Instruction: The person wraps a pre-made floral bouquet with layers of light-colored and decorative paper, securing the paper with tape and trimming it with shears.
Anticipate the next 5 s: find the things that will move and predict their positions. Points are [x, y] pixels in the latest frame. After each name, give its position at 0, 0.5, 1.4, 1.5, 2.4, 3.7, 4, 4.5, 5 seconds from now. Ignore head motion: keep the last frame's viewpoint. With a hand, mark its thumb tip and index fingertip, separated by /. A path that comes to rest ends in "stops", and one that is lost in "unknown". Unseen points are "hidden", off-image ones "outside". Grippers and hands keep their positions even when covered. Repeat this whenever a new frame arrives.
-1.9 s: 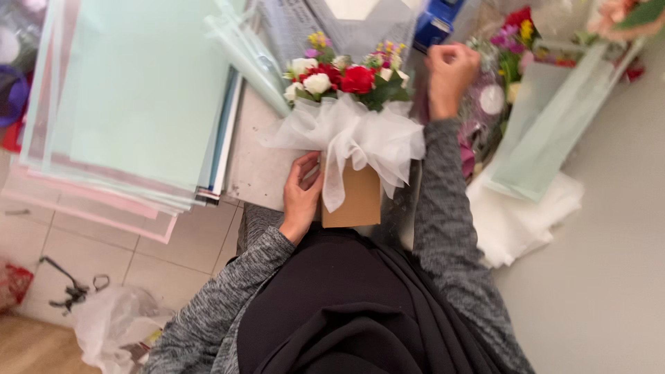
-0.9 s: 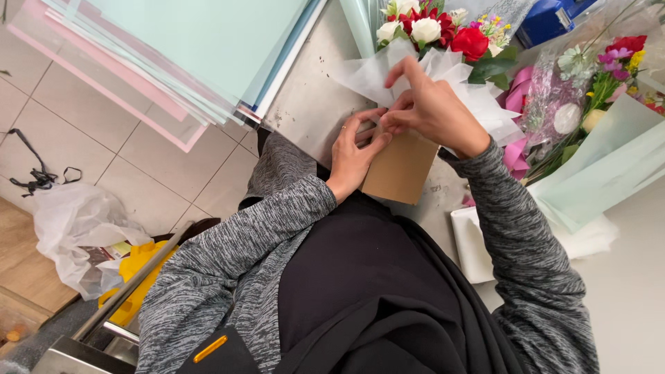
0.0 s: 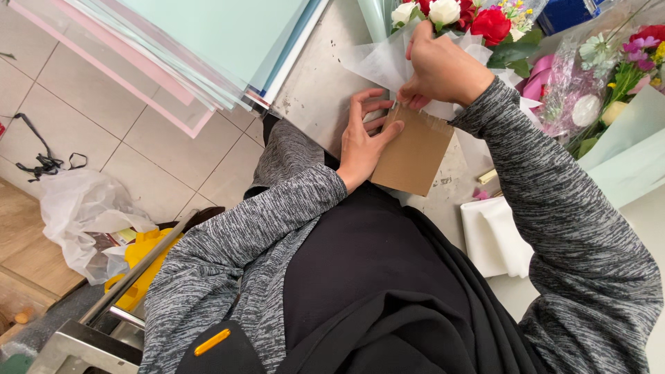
flower bouquet with cardboard base: [445, 54] [449, 54] [448, 54] [447, 56] [444, 60] [442, 65] [440, 66] [444, 65] [453, 73]
left hand: [402, 127]/[382, 99] [402, 128]/[395, 102] [398, 123]/[393, 99] [397, 123]/[393, 99] [392, 120]/[390, 99] [393, 118]/[390, 96] [393, 117]/[388, 98] [393, 117]/[387, 98] [396, 118]/[404, 100]
right hand: [408, 101]/[415, 68] [407, 97]/[418, 68] [416, 100]/[415, 76] [416, 99]/[415, 76] [407, 96]/[405, 80] [411, 93]/[407, 75] [412, 94]/[408, 74] [408, 97]/[409, 81] [423, 102]/[424, 98]

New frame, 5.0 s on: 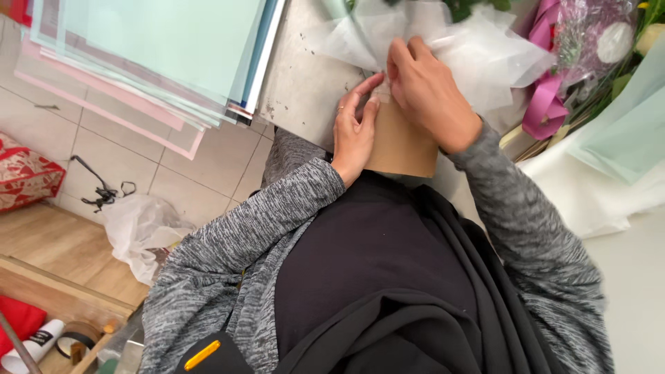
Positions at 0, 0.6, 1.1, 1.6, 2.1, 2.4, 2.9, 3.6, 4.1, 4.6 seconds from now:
flower bouquet with cardboard base: [426, 42] [427, 24] outside outside outside outside [489, 82] [465, 113] [449, 113] [423, 66]
folded mint wrapping sheet: [338, 8] outside outside outside outside outside outside outside outside outside
left hand: [374, 103]/[380, 82] [376, 105]/[357, 85] [386, 87]/[356, 42] [379, 96]/[378, 60] [391, 104]/[402, 72] [396, 102]/[403, 57] [379, 152]/[369, 136] [334, 112]/[380, 142] [333, 127]/[358, 144] [335, 141]/[339, 104]
right hand: [400, 81]/[398, 76] [420, 143]/[431, 129] [418, 138]/[422, 118] [424, 146]/[420, 138] [428, 142]/[431, 123] [435, 147]/[434, 137] unknown

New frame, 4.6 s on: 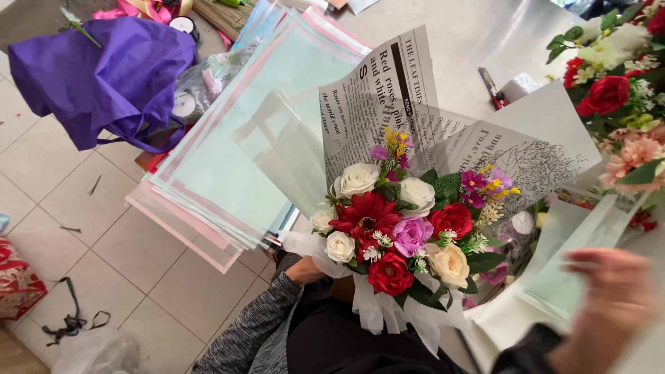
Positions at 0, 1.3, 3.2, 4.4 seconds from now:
flower bouquet with cardboard base: [405, 223] [422, 237] [435, 262] [436, 254]
folded mint wrapping sheet: [286, 151] [307, 143] [332, 187] [321, 171]
left hand: [341, 270]/[345, 243] [340, 273]/[357, 261] [332, 261]/[350, 269] [343, 262]/[362, 270]
right hand: [616, 253]/[600, 252] [455, 278]/[475, 313] [283, 197]/[283, 135] [325, 142]/[319, 113]

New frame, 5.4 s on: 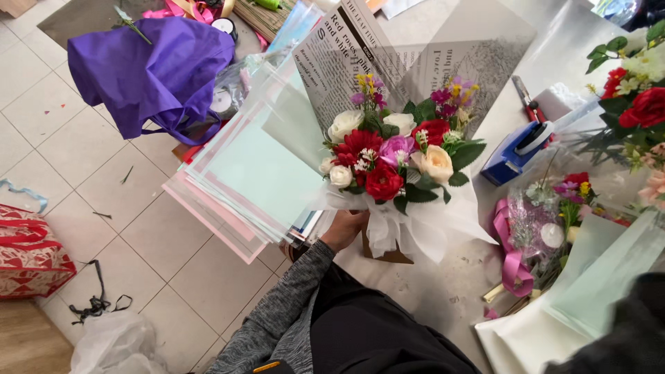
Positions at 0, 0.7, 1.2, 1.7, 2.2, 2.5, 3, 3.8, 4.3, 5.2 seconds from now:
flower bouquet with cardboard base: [395, 151] [420, 155] [426, 127] [432, 93] [423, 102] [454, 95] [437, 108] [416, 120] [424, 122] [435, 139]
folded mint wrapping sheet: [291, 119] [333, 117] [324, 79] [320, 62] [308, 67] [317, 125] [420, 162] [395, 172] [402, 174] [410, 189]
left hand: [376, 217]/[379, 198] [400, 218]/[402, 205] [401, 191]/[401, 172] [376, 145]/[376, 129] [369, 152]/[369, 134] [360, 141]/[364, 121] [357, 82]/[380, 76] [341, 98]/[371, 96] [346, 99]/[377, 99] [355, 104]/[379, 105]

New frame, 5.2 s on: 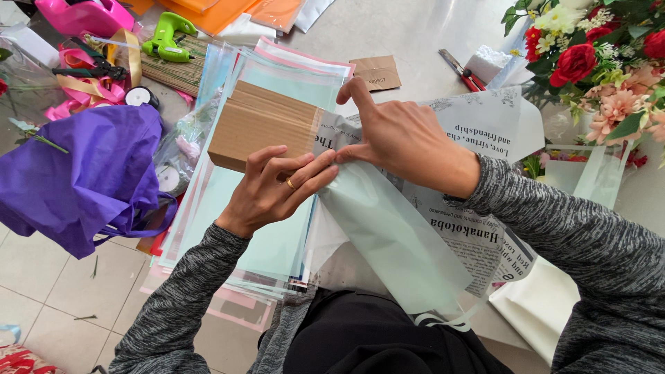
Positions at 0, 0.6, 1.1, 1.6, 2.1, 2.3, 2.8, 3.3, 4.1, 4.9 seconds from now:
flower bouquet with cardboard base: [400, 182] [390, 173] [336, 155] [349, 158] [345, 156] [351, 153] [357, 161] [379, 159] [380, 180] [389, 185]
folded mint wrapping sheet: [395, 239] [395, 232] [346, 213] [363, 212] [358, 207] [363, 205] [369, 216] [385, 223] [381, 233] [390, 244]
left hand: [311, 175]/[335, 169] [304, 171]/[328, 170] [272, 177]/[282, 170] [276, 167]/[297, 165] [274, 163]/[295, 163] [281, 162]/[301, 162] [287, 162]/[310, 164] [313, 177]/[334, 170] [308, 187]/[325, 183] [305, 187]/[328, 191]
right hand: [337, 160]/[352, 106] [391, 115]/[402, 79] [486, 140]/[492, 142] [475, 135]/[477, 138] [455, 161]/[462, 162] [460, 161]/[464, 163] [470, 171]/[475, 174] [403, 151]/[388, 141] [372, 154]/[360, 138] [334, 175]/[336, 153]

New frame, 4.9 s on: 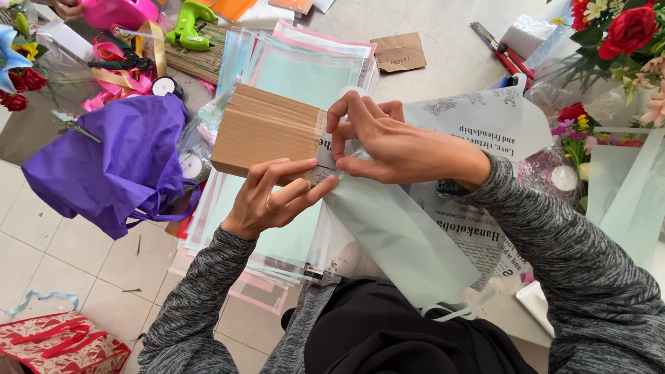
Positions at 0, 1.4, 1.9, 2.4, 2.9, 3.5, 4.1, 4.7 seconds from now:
flower bouquet with cardboard base: [400, 177] [401, 170] [373, 148] [300, 89] [395, 120] [337, 141] [330, 150] [361, 164]
folded mint wrapping sheet: [400, 239] [410, 232] [382, 210] [333, 144] [285, 79] [245, 129] [241, 143] [275, 138]
folded mint wrapping sheet: [629, 192] [629, 192] [629, 192] [629, 192] [625, 197] [562, 175] [429, 153] [433, 156]
left hand: [313, 177]/[336, 182] [311, 175]/[327, 172] [300, 181]/[299, 161] [287, 160]/[285, 163] [378, 189]/[381, 178] [348, 212]/[346, 206] [340, 219]/[339, 209] [369, 218]/[356, 216]
right hand: [341, 166]/[343, 143] [329, 164]/[348, 124] [446, 103]/[465, 88] outside [642, 257]/outside [571, 253]/[580, 246] [447, 208]/[450, 202] [426, 213]/[432, 211]

